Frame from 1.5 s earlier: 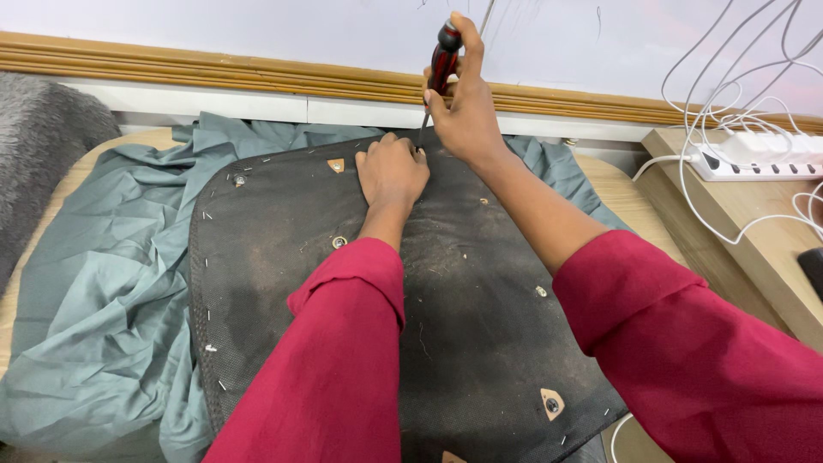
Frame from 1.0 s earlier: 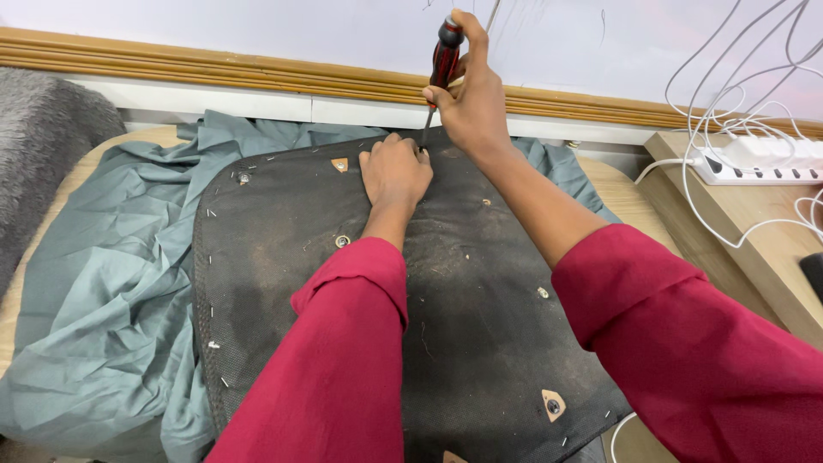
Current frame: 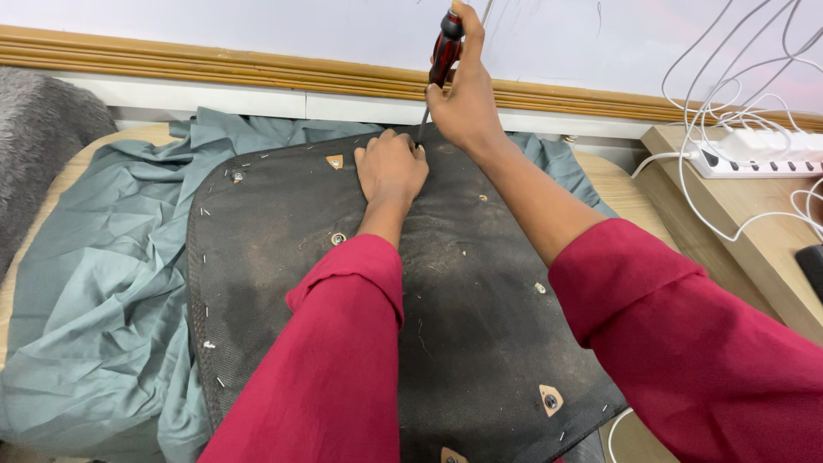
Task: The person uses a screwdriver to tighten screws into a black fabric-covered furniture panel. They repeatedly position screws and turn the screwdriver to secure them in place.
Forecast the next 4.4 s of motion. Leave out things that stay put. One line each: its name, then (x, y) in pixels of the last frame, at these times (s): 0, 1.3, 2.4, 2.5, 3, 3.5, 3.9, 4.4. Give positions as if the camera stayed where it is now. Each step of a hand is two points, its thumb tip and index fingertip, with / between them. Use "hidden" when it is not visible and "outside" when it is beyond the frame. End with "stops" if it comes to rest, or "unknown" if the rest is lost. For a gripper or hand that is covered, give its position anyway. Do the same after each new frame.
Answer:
right hand: (434, 80)/(461, 6) (448, 82)/(481, 7) (439, 81)/(471, 3) (432, 83)/(468, 7) (428, 84)/(456, 3) (441, 83)/(471, 3) (441, 82)/(469, 4) (438, 77)/(472, 11)

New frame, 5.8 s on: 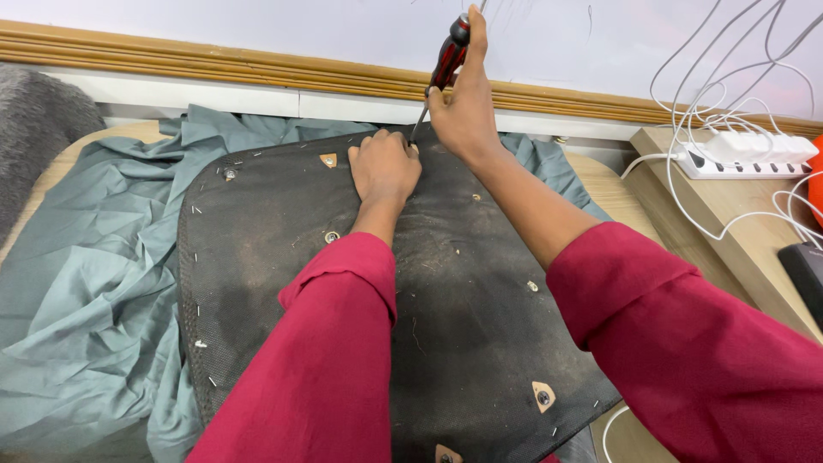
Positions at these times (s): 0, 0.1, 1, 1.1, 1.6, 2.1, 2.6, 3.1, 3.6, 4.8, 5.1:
red and black screwdriver: (441, 73) (439, 72) (430, 71) (432, 69) (435, 71) (449, 77) (451, 78) (451, 78) (437, 75) (482, 165) (480, 164)
right hand: (435, 88)/(482, 11) (428, 88)/(472, 12) (421, 86)/(452, 8) (426, 84)/(455, 7) (430, 85)/(458, 6) (437, 85)/(478, 14) (447, 90)/(491, 18) (445, 90)/(489, 20) (424, 86)/(461, 9) (505, 148)/(532, 138) (501, 148)/(527, 138)

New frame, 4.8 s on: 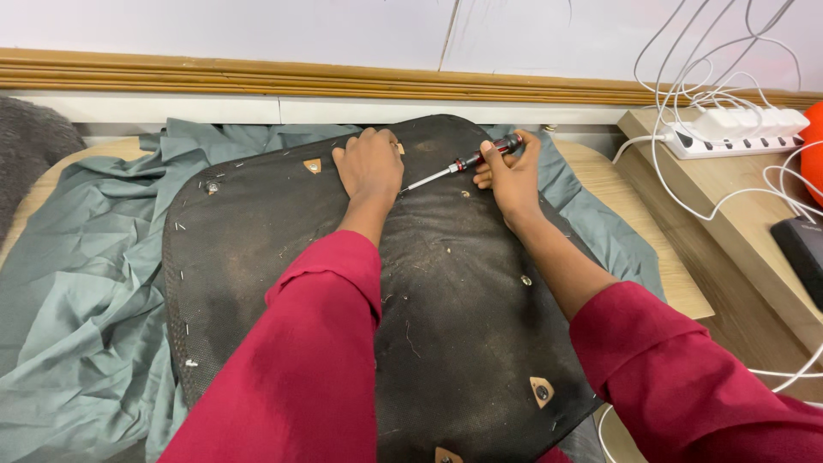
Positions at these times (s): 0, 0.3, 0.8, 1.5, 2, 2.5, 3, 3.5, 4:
red and black screwdriver: (465, 163) (462, 163) (461, 162) (462, 167) (462, 165) (475, 140) (452, 98) (443, 96) (428, 83)
right hand: (487, 145)/(514, 133) (482, 146)/(509, 134) (481, 144)/(507, 132) (485, 148)/(509, 134) (484, 147)/(509, 134) (494, 125)/(533, 104) (456, 86)/(504, 47) (445, 86)/(492, 42) (428, 93)/(465, 28)

